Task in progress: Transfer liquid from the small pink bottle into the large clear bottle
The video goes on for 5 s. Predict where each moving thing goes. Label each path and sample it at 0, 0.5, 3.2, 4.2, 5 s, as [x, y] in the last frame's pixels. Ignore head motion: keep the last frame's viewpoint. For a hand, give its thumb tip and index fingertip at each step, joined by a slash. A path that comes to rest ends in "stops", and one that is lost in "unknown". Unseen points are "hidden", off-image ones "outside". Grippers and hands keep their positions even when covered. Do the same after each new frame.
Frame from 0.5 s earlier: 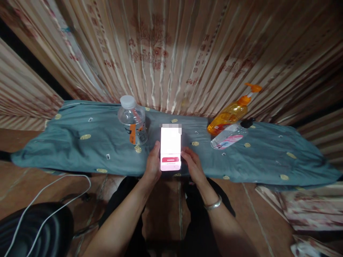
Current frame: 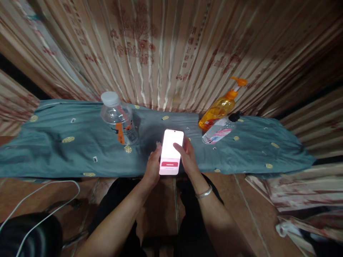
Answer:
smartphone with lit screen: [171, 152] [172, 152] [160, 143] [159, 143] [162, 146]
right hand: [173, 143]/[176, 136] [177, 142]/[176, 138] [164, 156]/[160, 159] [161, 155]/[158, 159] [163, 160]/[158, 157]

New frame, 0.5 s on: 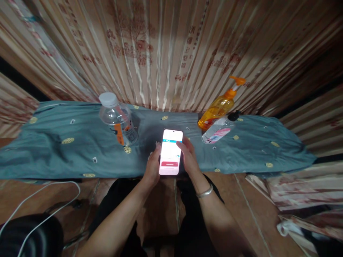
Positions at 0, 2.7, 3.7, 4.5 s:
smartphone with lit screen: [171, 152] [159, 143] [158, 143] [161, 146]
right hand: [176, 142]/[176, 138] [163, 156]/[160, 159] [160, 155]/[157, 159] [162, 160]/[157, 157]

